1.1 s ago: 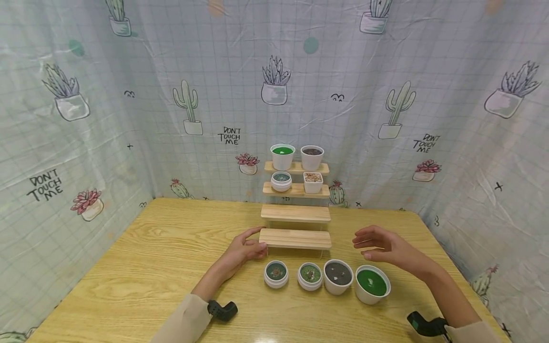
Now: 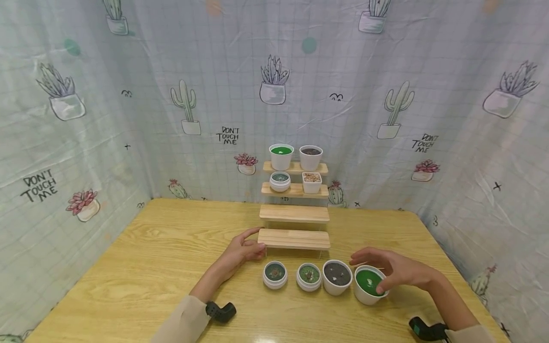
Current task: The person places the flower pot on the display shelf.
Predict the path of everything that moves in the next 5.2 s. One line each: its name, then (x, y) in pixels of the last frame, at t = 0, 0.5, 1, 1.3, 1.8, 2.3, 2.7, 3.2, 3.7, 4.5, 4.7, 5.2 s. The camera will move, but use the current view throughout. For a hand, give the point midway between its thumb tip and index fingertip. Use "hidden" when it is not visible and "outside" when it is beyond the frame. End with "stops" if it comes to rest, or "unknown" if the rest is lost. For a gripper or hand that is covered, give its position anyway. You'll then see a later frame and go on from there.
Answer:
white pot with green filling: (370, 285) (370, 286) (371, 287) (368, 285) (368, 285) (369, 284) (369, 274) (368, 267) (366, 258) (363, 247) (362, 245) (357, 238)
right hand: (362, 272) (365, 278) (368, 284) (365, 282) (367, 286) (368, 284) (367, 273) (367, 266) (366, 256) (361, 245) (360, 244) (354, 236)

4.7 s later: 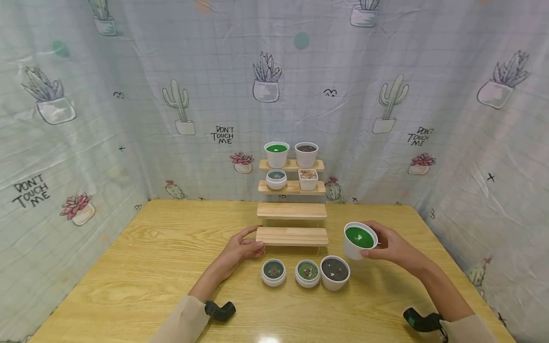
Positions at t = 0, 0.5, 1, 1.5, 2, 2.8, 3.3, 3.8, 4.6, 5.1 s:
white pot with green filling: (359, 241) (354, 234) (347, 227) (337, 220) (326, 213) (312, 209) (309, 209) (305, 207) (297, 204) (294, 204)
right hand: (358, 240) (352, 232) (344, 225) (335, 219) (324, 212) (310, 209) (306, 208) (302, 205) (294, 204) (291, 204)

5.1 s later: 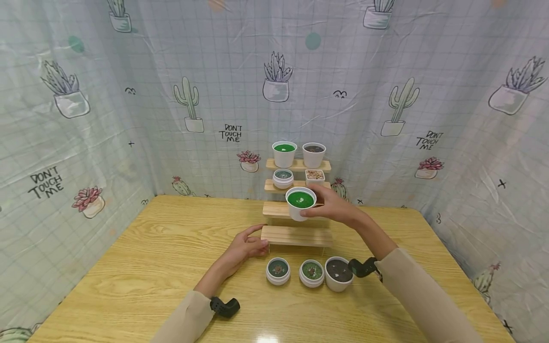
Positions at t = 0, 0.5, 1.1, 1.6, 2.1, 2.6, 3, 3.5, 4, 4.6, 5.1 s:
white pot with green filling: (300, 204) (297, 202) (294, 201) (291, 202) (289, 203) (287, 203) (286, 203) stops
right hand: (298, 204) (293, 200) (291, 198) (288, 199) (287, 201) stops

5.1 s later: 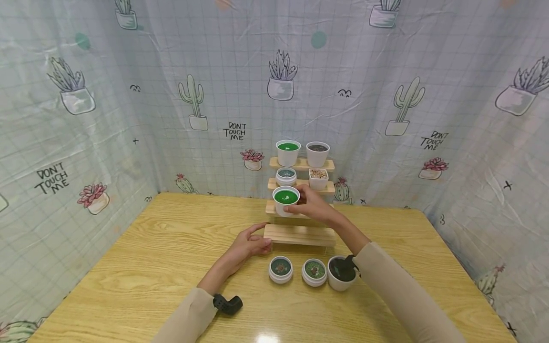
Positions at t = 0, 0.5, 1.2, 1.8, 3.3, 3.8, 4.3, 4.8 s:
right hand: (286, 200) (285, 200) (285, 202) (286, 203) (314, 209) (330, 232) (338, 253) (337, 263)

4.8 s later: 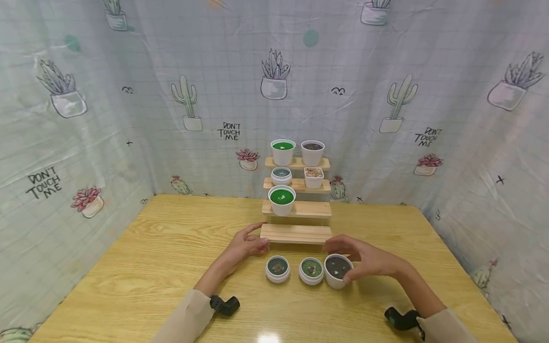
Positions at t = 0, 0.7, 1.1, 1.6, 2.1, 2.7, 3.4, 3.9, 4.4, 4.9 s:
white pot with dark gray filling: (338, 272) (338, 271) (338, 271) (338, 272) (338, 271) (338, 271) (339, 266) (339, 263) (338, 261) (338, 257)
right hand: (333, 261) (334, 265) (334, 267) (333, 269) (333, 271) (332, 273) (334, 268) (333, 263) (333, 260) (333, 256)

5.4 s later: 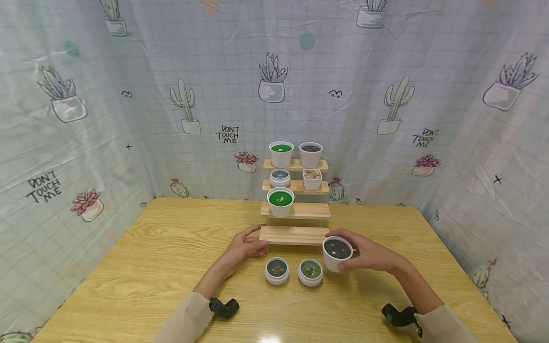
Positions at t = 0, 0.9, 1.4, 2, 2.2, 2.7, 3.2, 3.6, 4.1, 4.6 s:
white pot with dark gray filling: (337, 253) (335, 242) (330, 235) (326, 226) (324, 221) (320, 213) (319, 208) stops
right hand: (331, 252) (328, 240) (323, 233) (319, 223) (318, 219) (316, 211) (316, 206) stops

